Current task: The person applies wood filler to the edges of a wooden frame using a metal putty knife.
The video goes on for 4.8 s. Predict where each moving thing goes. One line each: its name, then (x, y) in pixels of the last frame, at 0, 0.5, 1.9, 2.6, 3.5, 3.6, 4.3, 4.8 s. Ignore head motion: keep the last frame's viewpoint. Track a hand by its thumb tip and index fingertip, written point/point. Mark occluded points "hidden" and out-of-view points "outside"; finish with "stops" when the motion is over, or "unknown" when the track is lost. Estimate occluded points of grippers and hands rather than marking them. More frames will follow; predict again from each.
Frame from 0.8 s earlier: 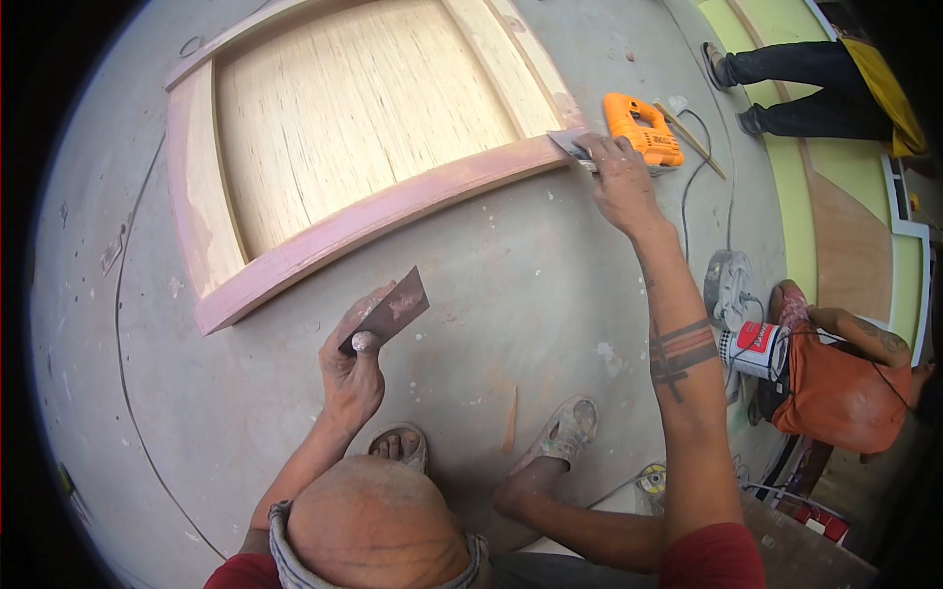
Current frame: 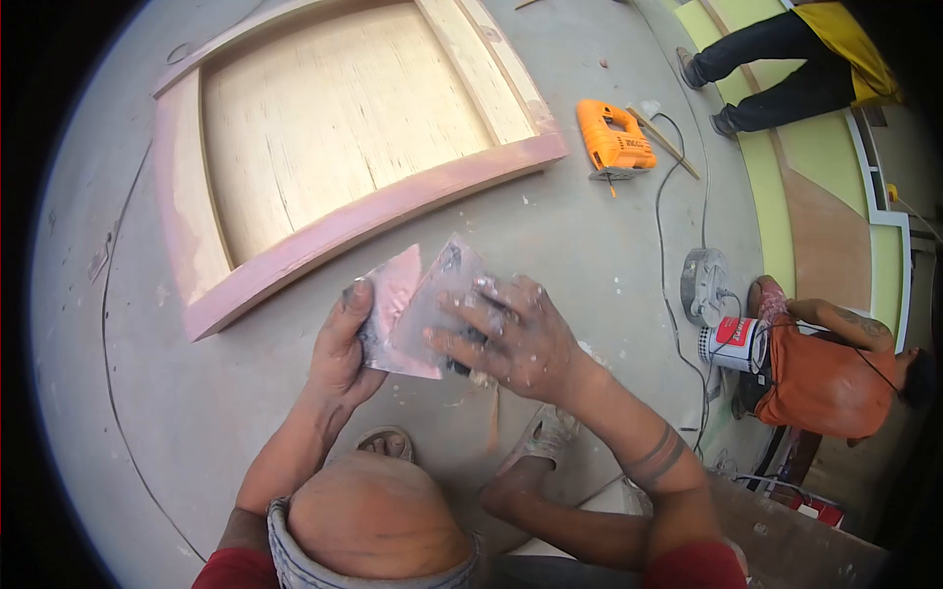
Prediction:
metal putty knife with short handle: (446, 302) (575, 136) (513, 121) (552, 121) (429, 378) (466, 332) (458, 281) (431, 318)
flat metal scraper plate with pink filler: (392, 314) (381, 342) (365, 338) (347, 341) (321, 298) (331, 304) (388, 356) (357, 326)
left hand: (358, 280)/(404, 270) (334, 304)/(380, 299) (318, 296)/(370, 285) (304, 302)/(353, 294) (268, 260)/(318, 246) (278, 261)/(321, 243) (361, 317)/(393, 313) (295, 292)/(354, 274)
right hand: (471, 356)/(435, 334) (572, 157)/(583, 133) (519, 120)/(519, 106) (570, 103)/(572, 102) (426, 358)/(427, 348) (474, 303)/(457, 314) (478, 281)/(474, 284) (460, 361)/(406, 349)

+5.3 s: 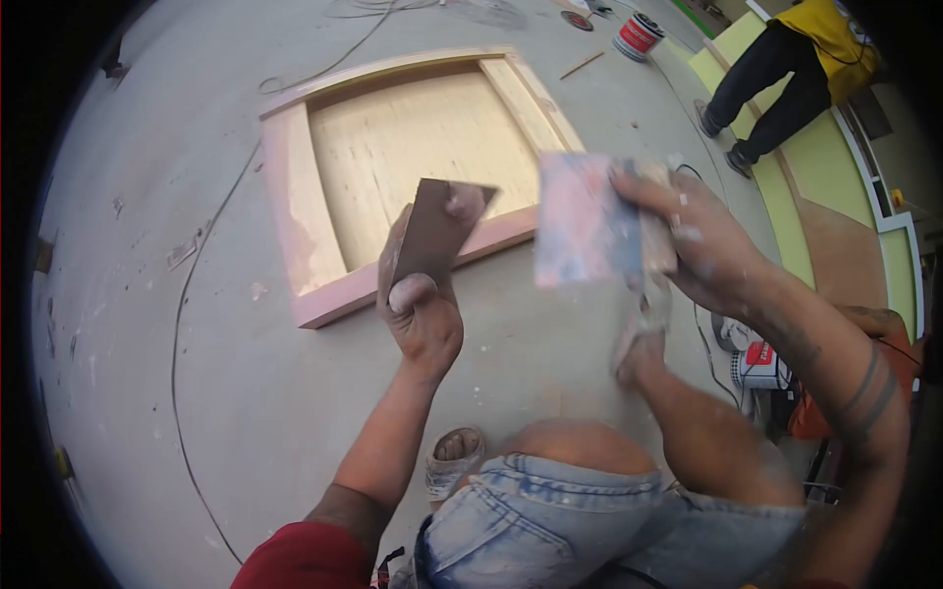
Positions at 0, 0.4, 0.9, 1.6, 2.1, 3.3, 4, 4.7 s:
metal putty knife with short handle: (597, 219) (579, 115) (573, 71) (588, 119) (607, 155) (544, 84) (593, 127) (570, 88)
flat metal scraper plate with pink filler: (441, 231) (529, 100) (301, 85) (253, 176) (345, 112) (412, 126) (394, 139) (418, 117)
left hand: (411, 268)/(410, 199) (527, 159)/(541, 108) (282, 72)/(268, 82) (224, 158)/(221, 175) (314, 87)/(324, 107) (378, 79)/(384, 116) (354, 94)/(346, 125) (392, 60)/(388, 106)
right hand: (623, 174)/(606, 197) (617, 94)/(596, 100) (579, 68)/(571, 64) (614, 118)/(588, 111) (630, 164)/(605, 148) (564, 78)/(545, 80) (610, 137)/(595, 122) (589, 91)/(568, 83)

